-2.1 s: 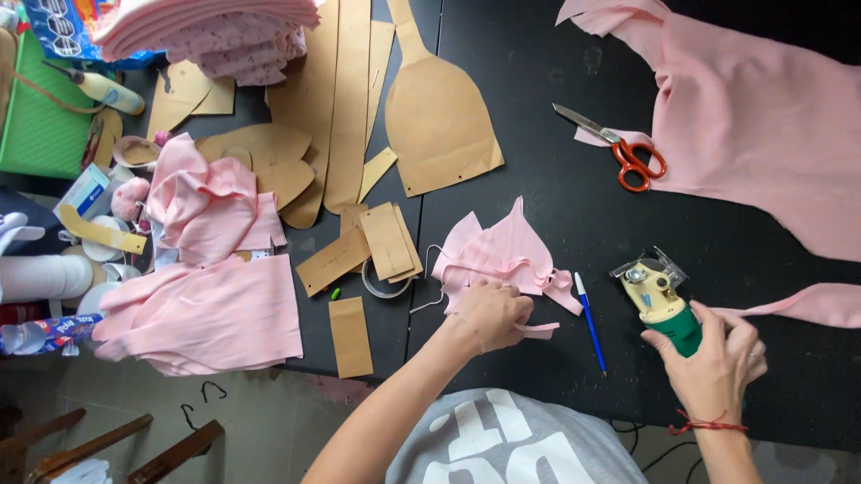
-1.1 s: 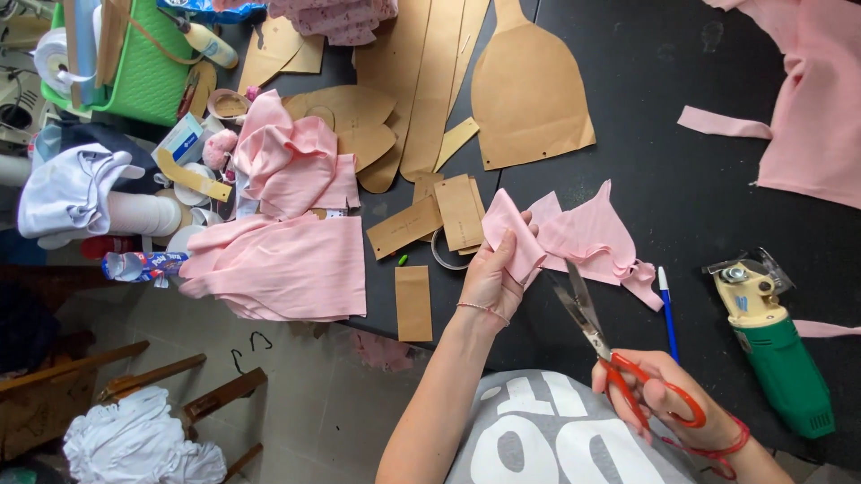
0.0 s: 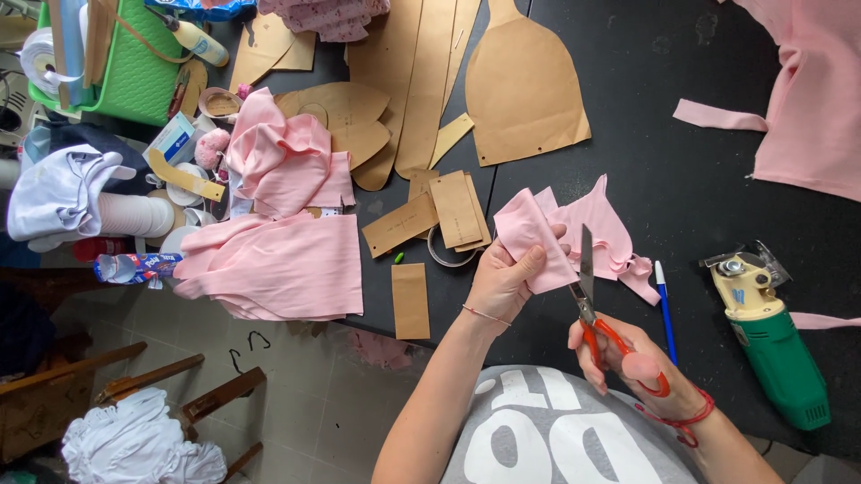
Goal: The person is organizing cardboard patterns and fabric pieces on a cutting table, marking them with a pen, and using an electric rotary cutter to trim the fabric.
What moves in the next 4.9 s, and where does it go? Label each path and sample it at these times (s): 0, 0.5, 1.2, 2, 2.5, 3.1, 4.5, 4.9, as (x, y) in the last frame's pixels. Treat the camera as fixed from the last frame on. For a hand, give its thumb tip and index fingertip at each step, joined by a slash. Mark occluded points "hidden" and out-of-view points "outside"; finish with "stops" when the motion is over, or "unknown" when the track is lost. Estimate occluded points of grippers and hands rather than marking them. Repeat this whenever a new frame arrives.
orange-handled scissors: (589, 320) (596, 316) (595, 309) (574, 306) (638, 336) (718, 343) stops
blue pen with white cap: (666, 313) (666, 313) (666, 313) (666, 313) (666, 313) (666, 313) (682, 306) (636, 279)
folded pink fabric rectangle: (535, 242) (553, 263) (569, 276) (410, 229) (400, 224) (543, 115) (536, 121) (536, 121)
irregular pink fabric scrap: (599, 235) (599, 235) (599, 235) (599, 235) (599, 235) (599, 235) (585, 238) (578, 241)
long rectangular cardboard pattern: (398, 225) (398, 225) (398, 225) (411, 223) (418, 222) (568, 125) stops
left hand: (542, 249)/(550, 224) (567, 274)/(577, 250) (576, 297)/(576, 285) (397, 228)/(400, 222) (394, 232)/(376, 216) (532, 143)/(525, 105) (553, 272)/(547, 274) (555, 298)/(555, 300)
right hand: (639, 359)/(573, 352) (647, 356)/(574, 346) (620, 343)/(592, 354) (555, 341)/(565, 326) (622, 370)/(638, 347) (715, 386)/(729, 358) (669, 299)/(666, 306) (631, 284)/(617, 260)

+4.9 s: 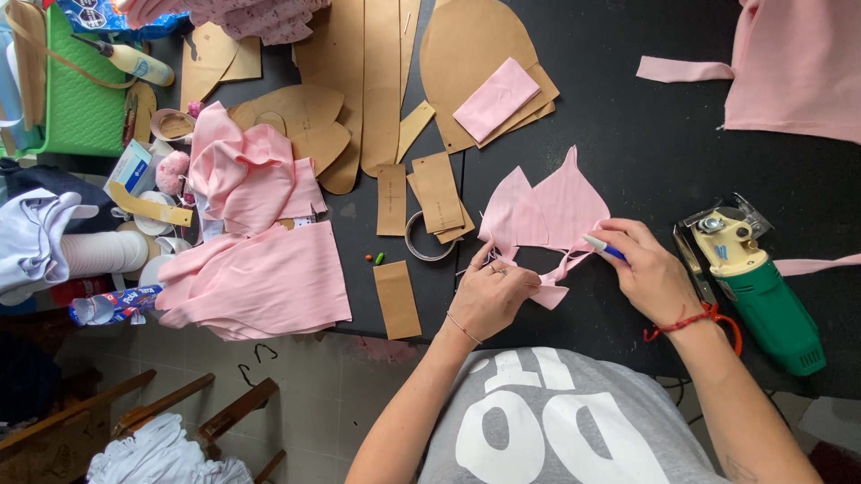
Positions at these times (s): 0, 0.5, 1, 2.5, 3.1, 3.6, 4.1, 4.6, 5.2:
blue pen with white cap: (613, 251) (626, 260) (609, 249) (614, 243) (600, 253) (599, 256) (602, 252) (548, 228) (655, 170)
irregular pink fabric scrap: (549, 222) (551, 226) (559, 232) (549, 250) (541, 253) (541, 248) (540, 244) (548, 238) (548, 238)
short rectangular cardboard pattern: (390, 199) (390, 199) (390, 199) (390, 199) (390, 199) (390, 199) (393, 199) (506, 247) (601, 180)
left hand: (533, 283)/(533, 284) (541, 295)/(540, 288) (499, 218)/(491, 210) (505, 255)/(500, 254) (406, 318)/(367, 295) (403, 218)/(384, 219) (394, 215)/(370, 207) (476, 242)/(476, 237) (498, 121)/(466, 98)
right hand: (608, 257)/(591, 236) (632, 259)/(622, 264) (604, 258)/(602, 249) (597, 259)/(608, 256) (577, 264)/(576, 262) (573, 268)/(572, 265) (580, 265)/(577, 260) (527, 240)/(529, 231) (632, 181)/(640, 165)

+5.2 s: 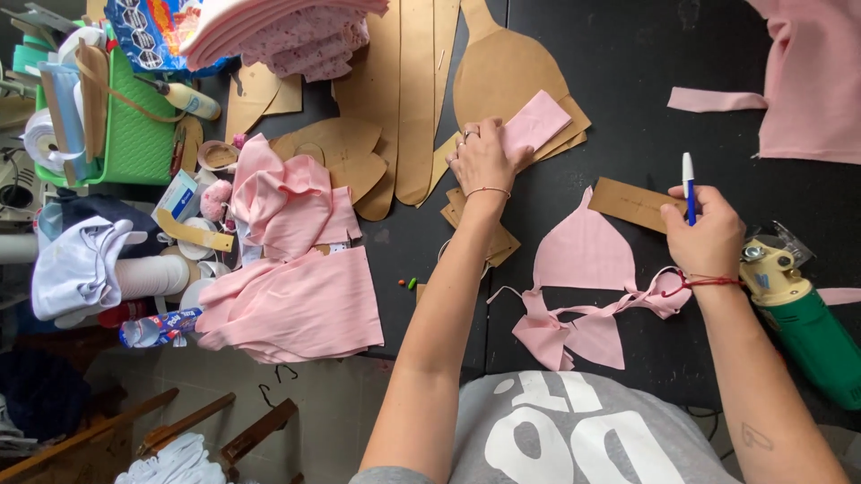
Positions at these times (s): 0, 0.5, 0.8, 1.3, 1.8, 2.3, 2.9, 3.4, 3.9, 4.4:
blue pen with white cap: (690, 196) (609, 112) (716, 156) (666, 264) (668, 260) (663, 259) (574, 238) (578, 216) (611, 240) (716, 214)
long rectangular cardboard pattern: (565, 128) (566, 149) (641, 155) (593, 265) (594, 266) (591, 267) (562, 263) (564, 265) (569, 263) (591, 268)
left hand: (530, 149)/(498, 128) (526, 149)/(520, 131) (521, 126)/(519, 115) (569, 274)/(596, 266) (598, 318)/(611, 275) (597, 320)/(606, 274) (601, 337)/(604, 281) (599, 337)/(607, 274) stops
right hand: (667, 207)/(675, 192) (590, 135)/(599, 117) (683, 166)/(693, 161) (639, 275)/(643, 272) (638, 272)/(644, 269) (637, 266)/(647, 267) (560, 242)/(560, 241) (559, 219)/(561, 222) (596, 234)/(595, 232) (698, 223)/(679, 223)

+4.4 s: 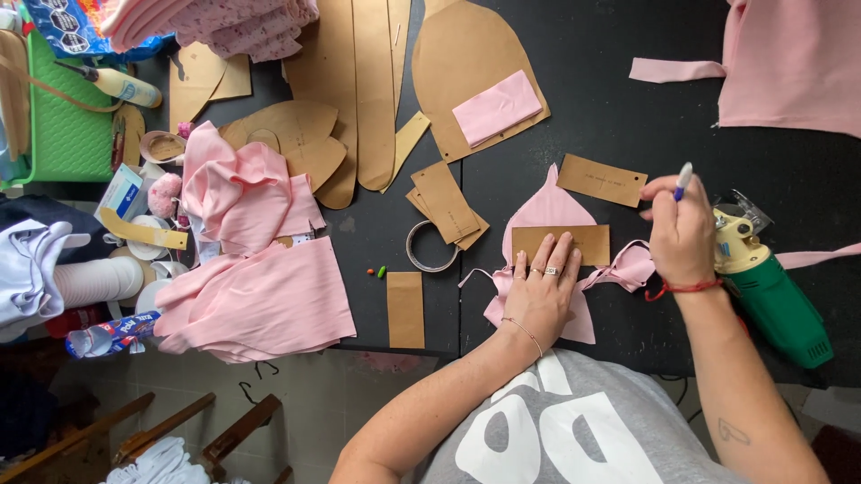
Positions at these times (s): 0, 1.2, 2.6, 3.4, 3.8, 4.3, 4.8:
green electric rotary cutter: (763, 280) (763, 280) (763, 280) (763, 280) (751, 280) (681, 345) (533, 337)
blue pen with white cap: (681, 186) (591, 204) (651, 216) (659, 220) (672, 214) stops
irregular pink fabric scrap: (552, 218) (552, 218) (552, 218) (552, 218) (552, 218) (538, 255) (511, 238)
long rectangular cardboard pattern: (561, 246) (566, 251) (560, 249) (580, 258) (404, 158) (397, 168) (397, 168)
short rectangular cardboard pattern: (601, 180) (553, 241) (560, 242) (572, 253) (397, 156) (390, 173) (390, 173)
left hand: (571, 312)/(577, 251) (578, 293)/(584, 256) (581, 283)/(592, 253) (561, 260)/(555, 231) (439, 188)/(401, 146) (498, 272)/(491, 272) (485, 264)/(478, 270)
right hand: (663, 196)/(645, 197) (586, 225)/(587, 220) (627, 214)/(633, 213) (658, 233)/(682, 198) (709, 297)/(772, 262) (669, 351)/(656, 327) (514, 349)/(543, 327)

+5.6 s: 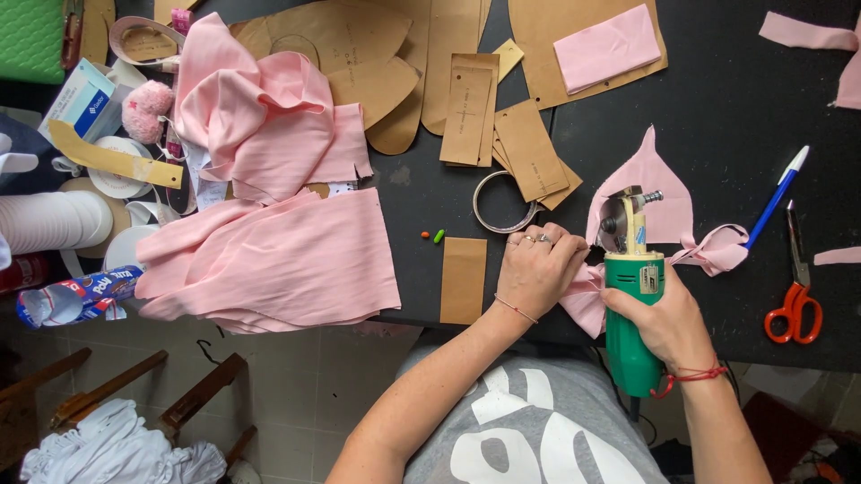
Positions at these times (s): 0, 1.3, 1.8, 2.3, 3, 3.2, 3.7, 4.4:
green electric rotary cutter: (632, 289) (732, 331) (736, 318) (744, 297) (750, 273) (757, 266) (807, 223) (789, 206)
left hand: (587, 242)/(574, 249) (672, 272)/(681, 238) (686, 276)/(682, 237) (681, 276)/(682, 240) (689, 285)/(683, 248) (676, 277)/(687, 244) (673, 281)/(683, 250) (664, 281)/(684, 247)
right hand: (607, 294)/(625, 273) (711, 334)/(731, 321) (711, 320)/(731, 305) (717, 297)/(728, 272) (717, 275)/(729, 258) (725, 273)/(735, 250) (802, 265)/(783, 211) (792, 249)/(763, 198)

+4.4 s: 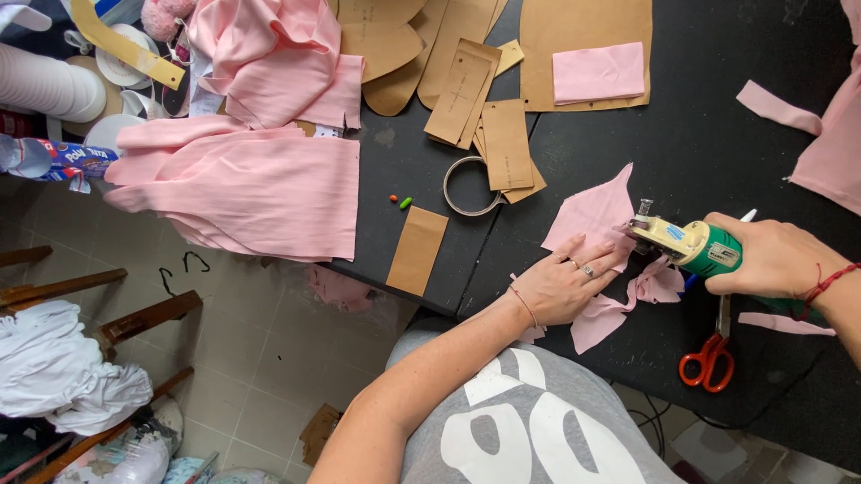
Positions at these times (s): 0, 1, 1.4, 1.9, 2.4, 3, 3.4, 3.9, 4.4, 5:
green electric rotary cutter: (720, 250) (671, 230) (656, 223) (641, 218) (767, 304) (797, 353) (836, 374) (836, 374) hidden hidden
irregular pink fabric scrap: (595, 226) (595, 226) (595, 226) (595, 226) (595, 226) (595, 226) (595, 226) (623, 261) (545, 291) (280, 312)
flat pink fabric rectangle: hidden hidden hidden hidden hidden (608, 245) (612, 127) (612, 127) (612, 127) hidden
left hand: (598, 294)/(622, 267) (600, 291)/(625, 262) (603, 293)/(626, 261) (599, 288)/(625, 262) (600, 294)/(621, 281) (614, 238)/(606, 237) (607, 202)/(611, 144) (594, 235)/(617, 225) (532, 325)/(541, 284) (308, 340)/(284, 313)
right hand: (712, 290)/(702, 241) (663, 269)/(664, 226) (650, 264)/(652, 218) (639, 259)/(640, 215) (731, 328)/(781, 286) (755, 348)/(827, 358) (756, 334)/(791, 318) (638, 301)/(655, 272) (532, 316)/(538, 276) (358, 369)/(345, 334)

